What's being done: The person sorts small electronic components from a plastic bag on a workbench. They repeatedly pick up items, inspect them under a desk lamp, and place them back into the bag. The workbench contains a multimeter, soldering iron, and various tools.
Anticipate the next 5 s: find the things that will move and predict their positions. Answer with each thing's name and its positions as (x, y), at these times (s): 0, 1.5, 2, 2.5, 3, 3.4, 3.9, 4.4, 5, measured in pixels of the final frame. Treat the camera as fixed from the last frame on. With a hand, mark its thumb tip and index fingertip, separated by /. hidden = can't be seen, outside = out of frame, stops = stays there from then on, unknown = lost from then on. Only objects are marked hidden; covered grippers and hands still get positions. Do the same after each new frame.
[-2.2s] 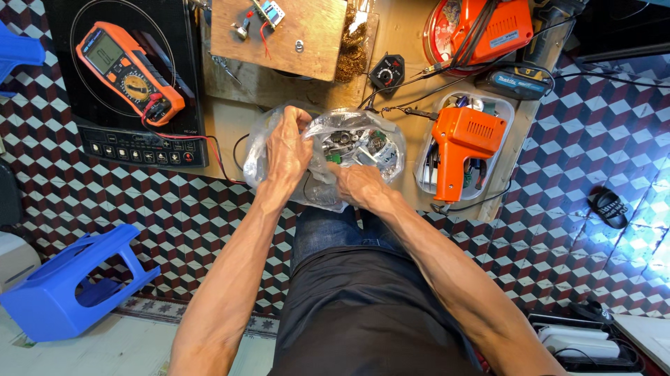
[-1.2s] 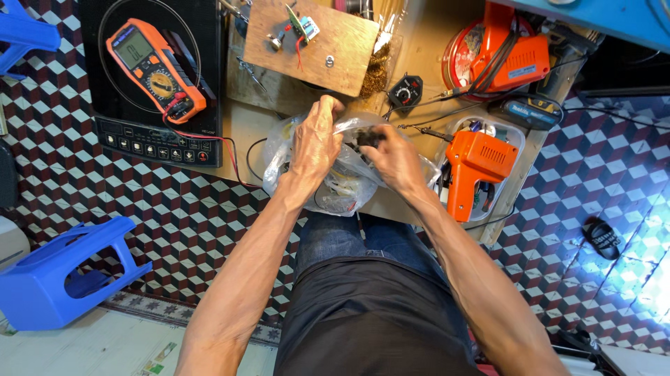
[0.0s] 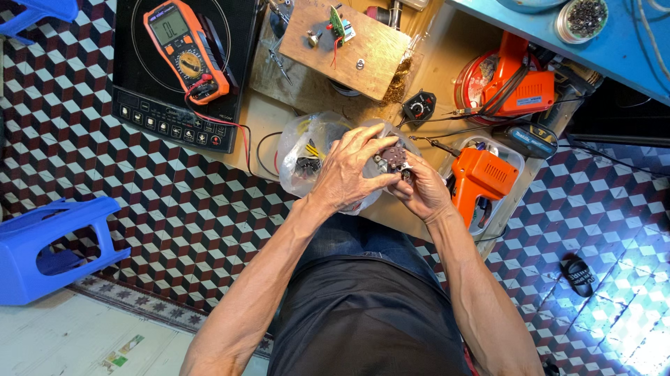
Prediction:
clear plastic bag of small components: (379, 151) (379, 151) (379, 151) (379, 151) (376, 134) (386, 147) (374, 148) (371, 156) (389, 176)
brown multi-pin component: (394, 159) (423, 162) (416, 158) (373, 130) outside outside hidden hidden hidden
left hand: (394, 181)/(393, 138) (428, 191)/(417, 154) (413, 184)/(410, 146) (368, 153)/(374, 113) outside outside outside (342, 149)/(336, 148) (350, 158)/(359, 159)
right hand: (404, 155)/(390, 151) (449, 148)/(419, 151) (454, 135)/(407, 144) (382, 132)/(367, 118) (366, 121)/(363, 130) (355, 163)/(362, 151) (383, 166)/(386, 157) (413, 175)/(407, 174) (380, 177)/(380, 166)

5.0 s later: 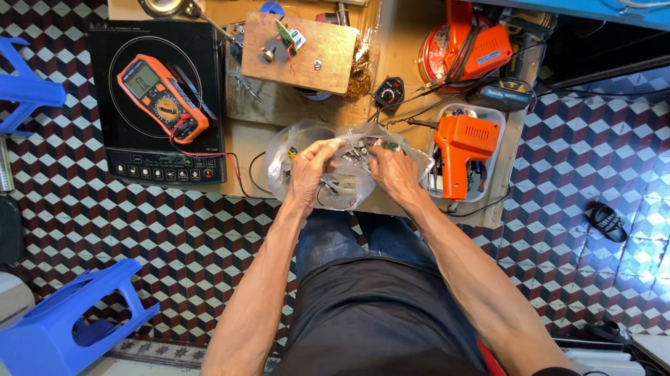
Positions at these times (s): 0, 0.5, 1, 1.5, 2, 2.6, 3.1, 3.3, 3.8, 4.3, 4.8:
clear plastic bag of small components: (375, 153) (379, 149) (370, 145) (364, 143) (363, 139) stops
small green potentiometer: hidden hidden (351, 136) (358, 144) (377, 135) (367, 139) stops
left hand: (334, 144)/(343, 144) (340, 149)/(348, 147) (334, 137)/(322, 128) (332, 138)/(335, 118) (334, 143)/(337, 125) (357, 141)/(359, 142) (357, 138)/(362, 144) (359, 137)/(360, 146) (366, 141)/(363, 138) (365, 143)/(365, 136) (344, 140)/(346, 115)
right hand: (370, 159)/(369, 149) (364, 147)/(358, 137) (360, 144)/(353, 131) (362, 142)/(359, 142) (389, 140)/(383, 146) (374, 146)/(376, 136) (378, 140)/(377, 131) (379, 140)/(380, 131) (377, 141)/(380, 135) (378, 141)/(381, 135) (371, 137)/(373, 134)

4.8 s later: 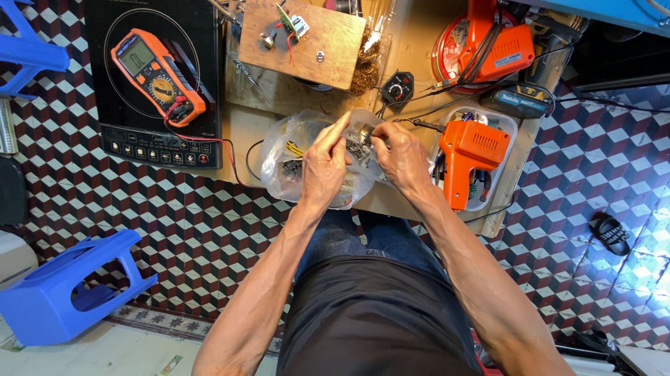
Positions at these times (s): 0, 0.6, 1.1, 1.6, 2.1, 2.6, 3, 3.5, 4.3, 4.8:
clear plastic bag of small components: (364, 142) (372, 154) (376, 156) (379, 155) (374, 154) (377, 160) stops
small green potentiometer: (370, 135) (389, 150) (389, 150) (389, 150) (389, 150) (389, 150) hidden hidden hidden hidden
small metal potentiometer: hidden hidden hidden (344, 151) (351, 163) (363, 172) (357, 163) (373, 157) (367, 41) outside
left hand: (343, 140)/(348, 113) (324, 162)/(337, 132) (325, 163)/(339, 130) (326, 163)/(339, 131) (327, 159)/(335, 130) (355, 183)/(366, 163) (357, 175)/(350, 160) (369, 170)/(366, 150) (359, 52)/(355, 20) (365, 6)/outside
right hand: (374, 139)/(376, 134) (360, 187)/(350, 174) (353, 176)/(346, 167) (342, 160)/(350, 152) (352, 167)/(354, 171) (369, 177)/(366, 179) (381, 152)/(370, 154) (399, 152)/(382, 144) (397, 45)/(388, 33) outside

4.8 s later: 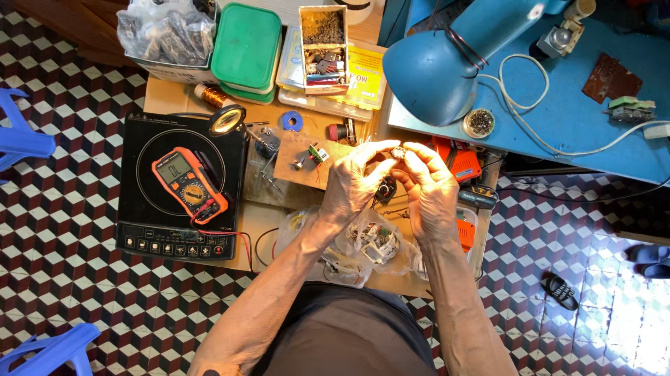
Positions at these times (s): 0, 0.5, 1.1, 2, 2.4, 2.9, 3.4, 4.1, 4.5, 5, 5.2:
small metal potentiometer: (398, 153) (402, 134) (400, 131) (398, 128) (398, 127) (393, 141) (393, 143) (396, 159) (394, 182) (405, 211) (400, 232)
left hand: (390, 162)/(393, 141) (394, 143)/(397, 118) (394, 143)/(392, 116) (391, 140)/(393, 124) (386, 142)/(389, 125) (381, 145)/(390, 133) (384, 149)/(391, 135) (387, 168)/(394, 152) (383, 183)/(391, 171) (388, 215)/(389, 193) (383, 247)/(360, 223)
right hand: (411, 156)/(408, 146) (410, 144)/(412, 134) (408, 142)/(406, 129) (404, 140)/(404, 127) (391, 149)/(398, 135) (404, 141)/(403, 133) (405, 143)/(405, 143) (407, 156)/(402, 163) (402, 188)/(403, 185) (410, 218)/(413, 210) (405, 236)/(401, 229)

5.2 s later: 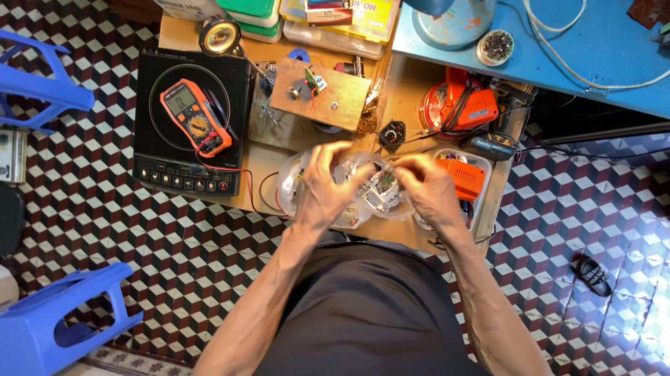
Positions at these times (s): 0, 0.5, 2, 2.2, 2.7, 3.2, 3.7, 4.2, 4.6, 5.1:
clear plastic bag of small components: (381, 188) (374, 186) (385, 177) (384, 176) (383, 168) (376, 166) (390, 167) (393, 171) (388, 172) (387, 172)
white printed plastic pouch: (385, 194) hidden (393, 181) (399, 179) (397, 170) (415, 177) (449, 178) (452, 184) (452, 194) (452, 196)
left hand: (367, 171)/(346, 147) (353, 181)/(353, 188) (370, 179)/(370, 182) (364, 172)/(365, 176) (365, 177)/(363, 176) (368, 178)/(362, 159) (369, 181)/(365, 161) (388, 174)/(396, 168) (388, 160)/(394, 167) (390, 161)/(393, 168)
right hand: (398, 170)/(395, 165) (379, 187)/(373, 172) (386, 192)/(402, 167) (403, 190)/(411, 167) (409, 181)/(413, 157) (438, 177)/(436, 160) (471, 169)/(461, 156) (475, 177)/(464, 165) (479, 187)/(464, 175) (480, 189)/(465, 178)

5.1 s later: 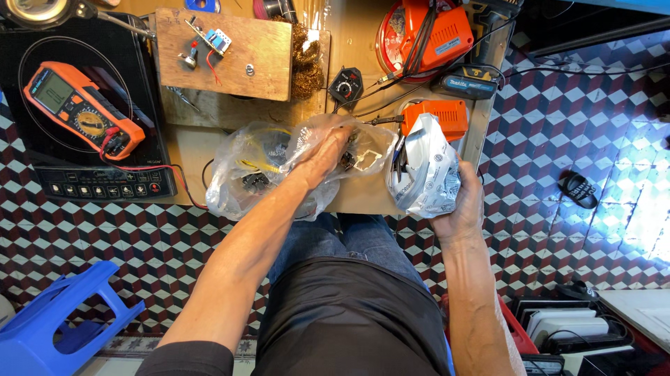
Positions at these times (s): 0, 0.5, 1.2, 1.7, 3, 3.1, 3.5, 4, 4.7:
clear plastic bag of small components: (343, 148) (335, 167) stops
white printed plastic pouch: (424, 169) (434, 176) (412, 164) (411, 163) (311, 168) stops
small round metal potentiometer: hidden (351, 152) (319, 151) (318, 127) (288, 0) outside outside outside outside
left hand: (348, 130)/(355, 135) (360, 163)/(354, 158) (297, 144)/(330, 136) (294, 122)/(322, 117) (270, 15)/outside (272, 5)/outside (280, 6)/outside (282, 1)/outside outside
right hand: (457, 160)/(438, 145) (464, 168)/(444, 148) (437, 146)/(419, 133) (436, 143)/(418, 130) (308, 12)/outside outside outside outside outside

